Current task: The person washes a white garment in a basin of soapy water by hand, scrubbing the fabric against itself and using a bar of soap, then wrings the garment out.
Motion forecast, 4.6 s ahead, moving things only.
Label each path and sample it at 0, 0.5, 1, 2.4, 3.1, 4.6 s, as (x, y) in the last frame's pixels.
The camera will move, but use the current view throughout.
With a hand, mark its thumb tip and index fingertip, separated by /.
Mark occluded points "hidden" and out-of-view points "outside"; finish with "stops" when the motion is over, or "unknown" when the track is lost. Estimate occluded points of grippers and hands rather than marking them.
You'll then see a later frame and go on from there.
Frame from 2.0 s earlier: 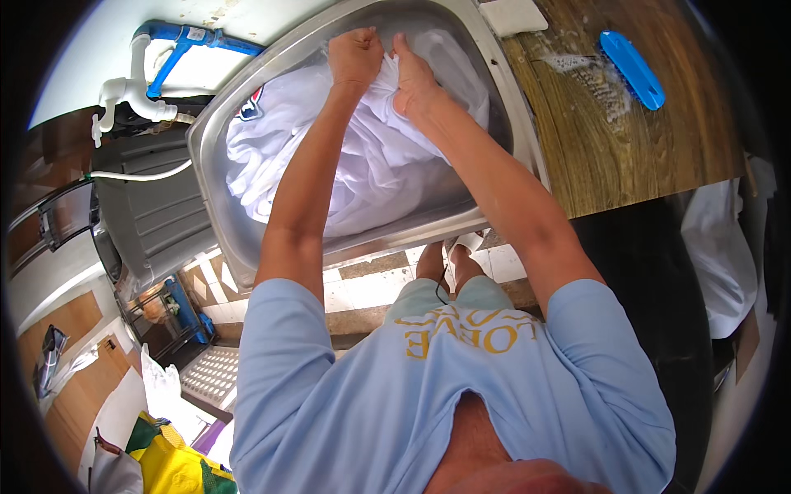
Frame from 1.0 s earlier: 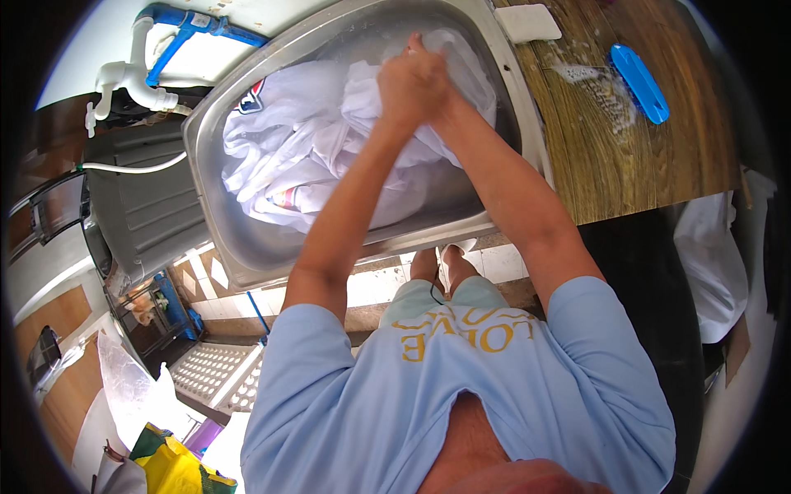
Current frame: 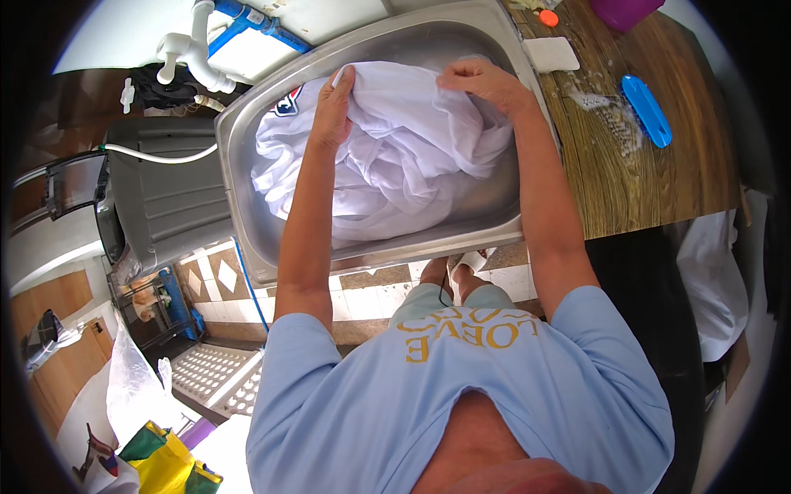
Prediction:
white garment with logo patch: (377, 148) (377, 143) (386, 142) (377, 139) (379, 140) (344, 162)
left hand: (350, 68)/(366, 67) (490, 95)/(481, 102) (436, 56)/(438, 56) (450, 50)/(445, 64) (413, 68)/(411, 79) (425, 102)/(423, 95)
right hand: (441, 86)/(442, 93) (452, 65)/(435, 79) (439, 54)/(420, 69) (454, 46)/(430, 55) (464, 29)/(453, 49) (453, 31)/(443, 55)

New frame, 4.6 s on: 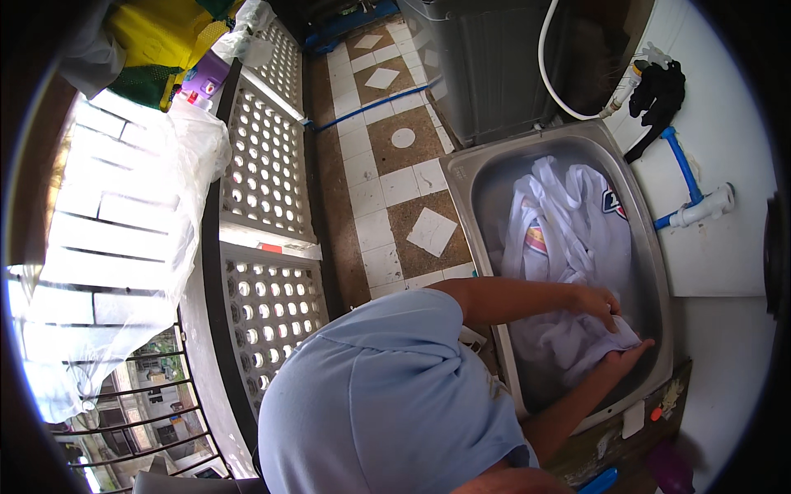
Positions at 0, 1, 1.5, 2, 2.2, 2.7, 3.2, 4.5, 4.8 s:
white garment with logo patch: (571, 266) (452, 247) stops
left hand: (611, 332)/(614, 328) (474, 255)/(477, 239) (229, 301)/(221, 296) (218, 369)/(207, 369) (221, 371)/(210, 375) (224, 388)/(213, 388) unknown
right hand: (653, 342)/(634, 329) (651, 296)/(660, 298) (409, 192)/(412, 177) (365, 225)/(363, 217) (340, 232)/(339, 227) (207, 261)/(204, 255) (191, 278)/(186, 264) (184, 280)/(176, 264) (187, 280)/(178, 265)

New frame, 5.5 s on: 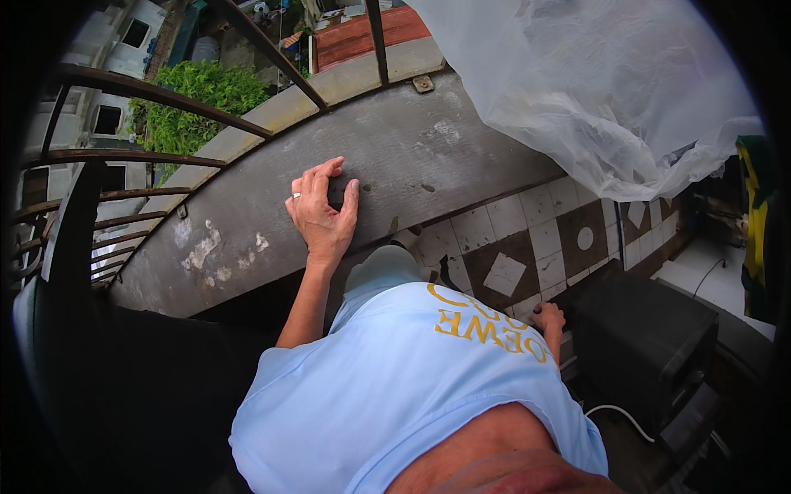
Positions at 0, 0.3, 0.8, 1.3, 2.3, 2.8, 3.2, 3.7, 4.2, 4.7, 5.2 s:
white garment with logo patch: hidden hidden (545, 460) (545, 460) (545, 460) (493, 475) (492, 473) (489, 473) (492, 477) (495, 486) (499, 488)
left hand: (361, 183)/(349, 161) (358, 180)/(345, 157) (549, 229)/(568, 212) (596, 310)/(605, 306) (486, 475)/(487, 478) (474, 475)/(475, 472) (477, 472)/(475, 469) (488, 479)/(484, 478) (488, 469)/(488, 465) (488, 476)/(485, 475) (492, 478)/(489, 478)
right hand: (534, 308)/(541, 299) (513, 320)/(514, 317) (513, 338)/(513, 335) (509, 385)/(511, 381) (412, 487)/(414, 485) (437, 473)/(437, 473) (439, 470)/(440, 470) (468, 477)/(471, 473) (459, 489)/(460, 487) (454, 493)/(455, 493) (452, 493)/(454, 493)

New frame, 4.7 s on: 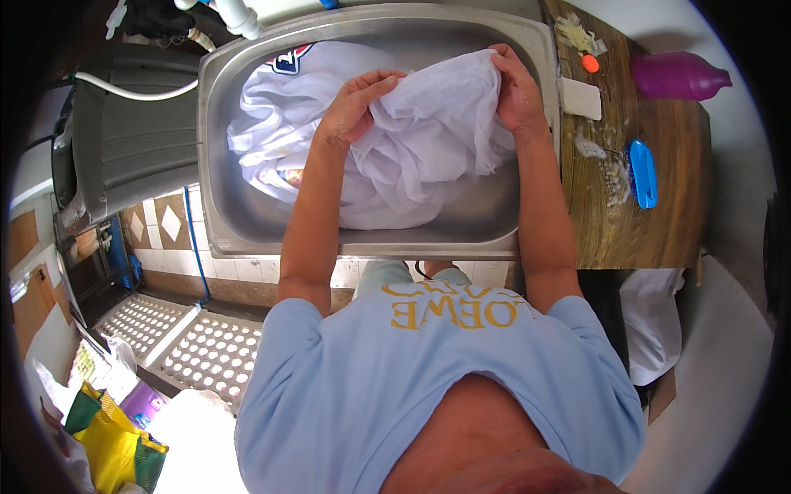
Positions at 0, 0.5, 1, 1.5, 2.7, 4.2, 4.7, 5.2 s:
white garment with logo patch: (371, 138) (359, 142) (358, 143) (419, 128) (400, 127) (376, 151) (374, 146) (378, 144)
left hand: (394, 79)/(402, 77) (386, 71)/(393, 62) (406, 88)/(414, 86) (515, 68)/(520, 60) (426, 46)/(444, 44) (438, 61)/(435, 64) (435, 59)/(428, 68) (444, 59)/(434, 67)
right hand: (496, 58)/(491, 54) (500, 59)/(494, 49) (489, 60)/(484, 51) (480, 86)/(467, 68) (491, 58)/(477, 59) (445, 69)/(419, 74) (455, 67)/(430, 73) (459, 65)/(430, 71)

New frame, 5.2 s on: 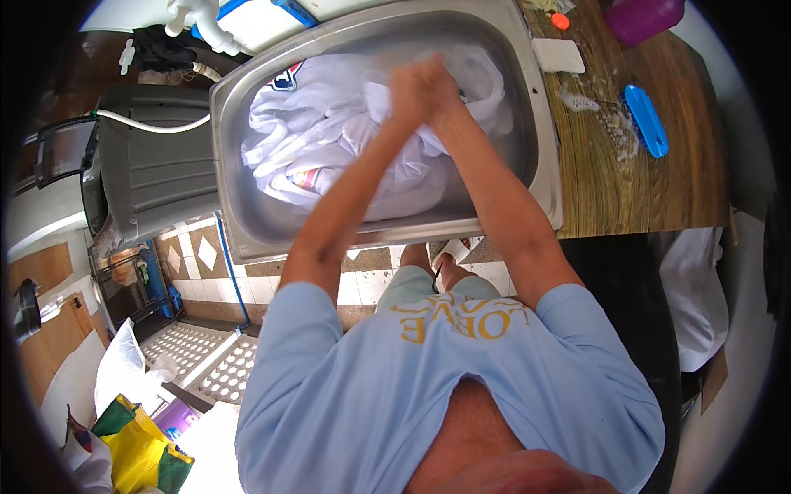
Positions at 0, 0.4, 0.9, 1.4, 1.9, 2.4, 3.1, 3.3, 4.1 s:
left hand: (415, 51)/(409, 61) (380, 37)/(382, 64) (419, 53)/(414, 54) (436, 63)/(438, 58) (436, 61)/(430, 64) (429, 51)/(430, 48) (391, 36)/(383, 62) (395, 37)/(399, 57) (448, 58)/(446, 56)
right hand: (433, 55)/(408, 66) (435, 51)/(411, 63) (427, 52)/(397, 59) (441, 49)/(411, 52) (433, 51)/(404, 55) (434, 46)/(405, 48) (443, 45)/(422, 59) (446, 43)/(417, 54) (443, 49)/(424, 62)

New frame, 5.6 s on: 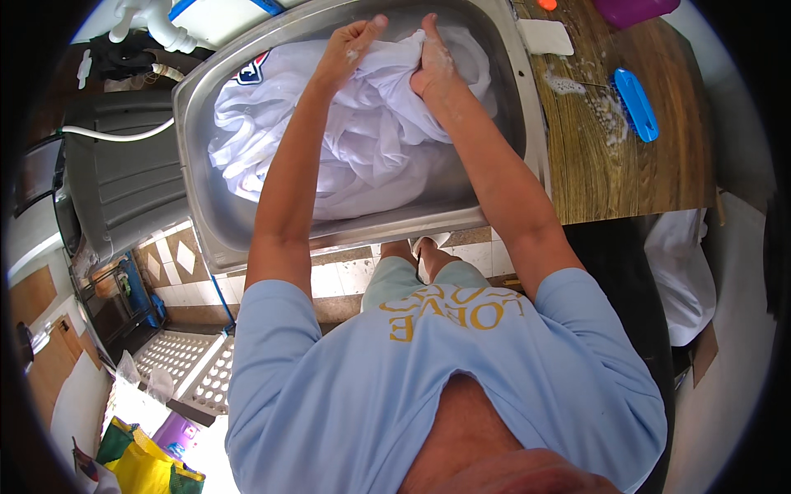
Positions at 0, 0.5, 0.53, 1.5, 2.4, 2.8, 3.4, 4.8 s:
white garment with logo patch: (349, 123) (346, 121) (357, 118) (331, 124) (344, 122) (352, 125) (342, 126) (351, 116)
left hand: (381, 27)/(380, 41) (447, 38)/(442, 39) (451, 34)/(445, 34) (332, 32)/(340, 38) (378, 12)/(366, 31) (414, 22)/(406, 30) (409, 19)/(401, 25) (385, 21)/(398, 23)
right hand: (441, 19)/(408, 31) (446, 26)/(418, 35) (455, 26)/(429, 34) outside (403, 6)/(389, 18) (417, 12)/(381, 21) (417, 17)/(389, 25) (442, 5)/(423, 17)

